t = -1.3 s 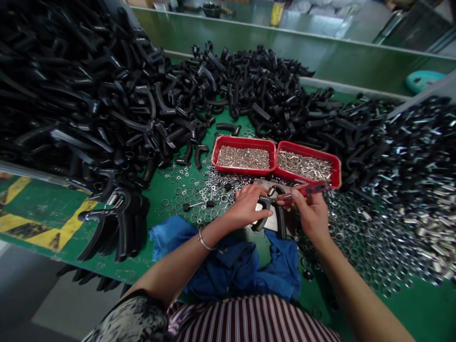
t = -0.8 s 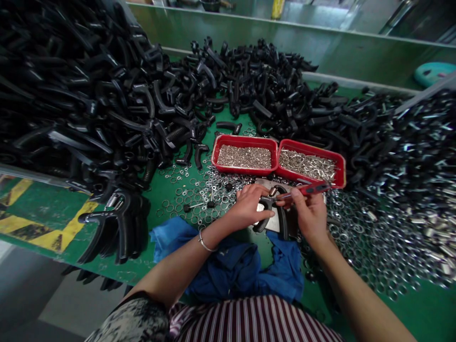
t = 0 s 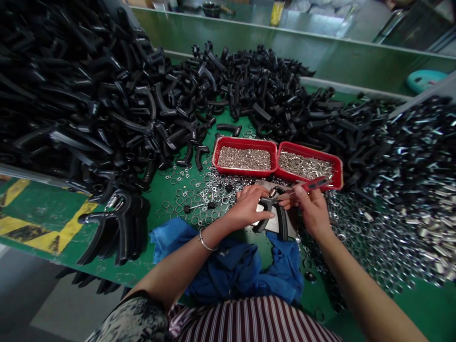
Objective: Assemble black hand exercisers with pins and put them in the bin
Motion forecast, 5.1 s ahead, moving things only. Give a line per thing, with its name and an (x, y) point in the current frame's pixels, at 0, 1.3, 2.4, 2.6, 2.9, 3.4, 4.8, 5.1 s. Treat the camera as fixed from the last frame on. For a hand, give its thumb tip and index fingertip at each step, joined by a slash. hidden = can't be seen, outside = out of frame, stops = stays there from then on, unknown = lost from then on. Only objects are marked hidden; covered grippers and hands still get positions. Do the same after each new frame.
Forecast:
red-handled screwdriver: (308, 186) (309, 187) (299, 197) (335, 185) (365, 211) (346, 204) hidden hidden
left hand: (275, 216)/(270, 198) (275, 215)/(273, 197) (273, 216)/(276, 199) (272, 218)/(275, 199) (279, 210)/(269, 196) (278, 208)/(274, 209) unknown
right hand: (299, 185)/(298, 185) (298, 189)/(298, 190) (295, 204)/(282, 208) (342, 196)/(320, 198) (353, 211)/(352, 219) (336, 209)/(336, 213) (265, 160)/(265, 163) (260, 156)/(260, 159)

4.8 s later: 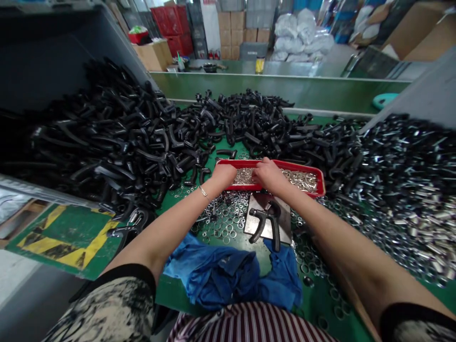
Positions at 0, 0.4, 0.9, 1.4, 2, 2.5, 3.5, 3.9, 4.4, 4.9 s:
wooden-handled hammer: (333, 266) (333, 266) (333, 266) (333, 266) (333, 266) (405, 314) (312, 249) (314, 242) (327, 245) (324, 247)
right hand: (255, 176)/(256, 179) (251, 173)/(253, 175) (265, 174)/(263, 174) (280, 213)/(283, 214) (270, 218)/(269, 219) (320, 233)/(316, 234) (310, 248)/(311, 251) (299, 234)/(304, 243) (313, 236)/(310, 243) (306, 238)/(307, 249)

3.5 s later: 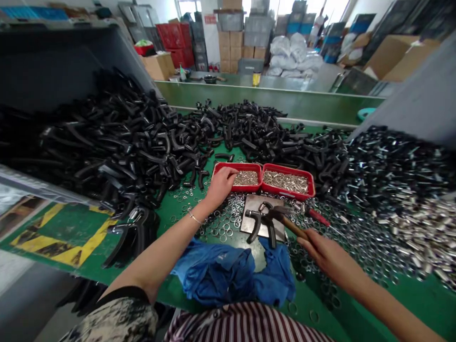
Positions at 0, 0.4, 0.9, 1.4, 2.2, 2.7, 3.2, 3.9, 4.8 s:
wooden-handled hammer: (299, 234) (299, 226) (312, 229) (311, 231) (314, 226) (298, 207) (318, 218) (334, 226) (331, 224)
left hand: (236, 174)/(238, 174) (243, 195)/(245, 196) (263, 201)/(266, 202) (264, 199)/(266, 200) (270, 204)/(268, 203) (231, 174)/(230, 175) (229, 175)/(228, 176) (269, 212)/(266, 213) (267, 232)/(255, 224)
right hand: (301, 242)/(303, 245) (292, 229)/(296, 238) (304, 231)/(302, 239) (297, 233)/(299, 244) (301, 231)/(298, 238) (292, 217)/(297, 224) (307, 225)/(299, 227) (310, 231)/(304, 232) (310, 239)/(305, 239)

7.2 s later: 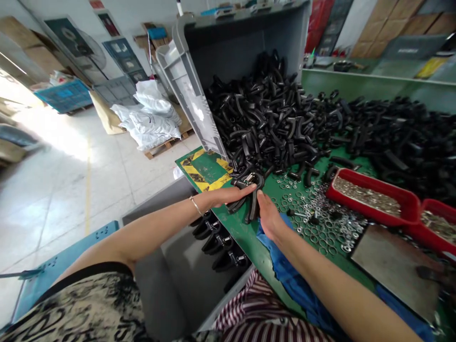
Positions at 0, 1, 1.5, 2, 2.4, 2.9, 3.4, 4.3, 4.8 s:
stack of black hand exercisers: (246, 193) (247, 209) (243, 214) (225, 227) (183, 301) (208, 289) (217, 285) (236, 293) hidden
left hand: (255, 186)/(252, 202) (266, 240)/(265, 219) (260, 247)/(264, 226) (235, 249)/(239, 242) (179, 309)/(184, 308) (215, 285)/(213, 278) (219, 280)/(212, 283) (272, 173)/(270, 170) (291, 193)/(293, 193)
right hand: (260, 189)/(250, 188) (270, 178)/(255, 188) (267, 186)/(253, 196) (249, 200)/(236, 208) (203, 286)/(199, 289) (210, 302)/(218, 297) (232, 307)/(223, 291) (294, 290)/(290, 269) (292, 296)/(292, 271)

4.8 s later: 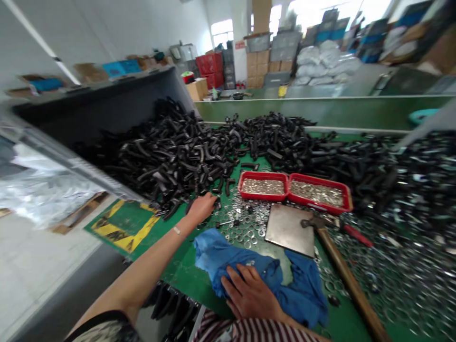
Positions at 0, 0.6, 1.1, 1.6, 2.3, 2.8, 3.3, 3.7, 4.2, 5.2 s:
black plastic handle piece: (214, 204) (250, 218) (296, 217) (282, 223) (281, 229) (282, 231) (279, 228) (280, 222) (291, 249) (240, 212)
small silver metal fitting: hidden hidden (352, 221) (305, 225) (304, 229) (301, 232) (304, 220) (298, 223) (300, 225) (238, 198)
left hand: (214, 206)/(217, 205) (262, 209)/(257, 207) (311, 212)/(306, 209) (298, 224)/(291, 223) (294, 234)/(291, 231) (294, 234)/(292, 233) (280, 233)/(284, 222) (282, 228)/(280, 216) unknown
right hand: (227, 303)/(222, 279) (398, 245)/(390, 242) (360, 221)/(358, 223) (314, 227)/(308, 222) (308, 226)/(307, 224) (308, 231)/(307, 234) (300, 226)/(299, 223) (299, 221)/(300, 220) (302, 222)/(300, 222) (265, 203)/(264, 204)

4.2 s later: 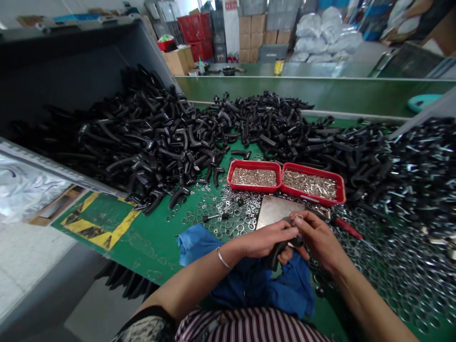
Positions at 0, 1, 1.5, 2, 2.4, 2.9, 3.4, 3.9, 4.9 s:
black plastic handle piece: (282, 247) (228, 209) (275, 215) (276, 226) (272, 240) (294, 219) (288, 223) (287, 223) (289, 212)
small silver metal fitting: (293, 221) (225, 192) (267, 204) (270, 212) (272, 236) (282, 192) (279, 199) (281, 202) (282, 198)
right hand: (296, 219)/(293, 218) (256, 197)/(255, 198) (282, 216)/(285, 217) (279, 229)/(286, 225) (280, 231)/(278, 233) (379, 231)/(371, 229) (397, 202)/(397, 199) (307, 226)/(306, 218) (291, 219)/(292, 223)

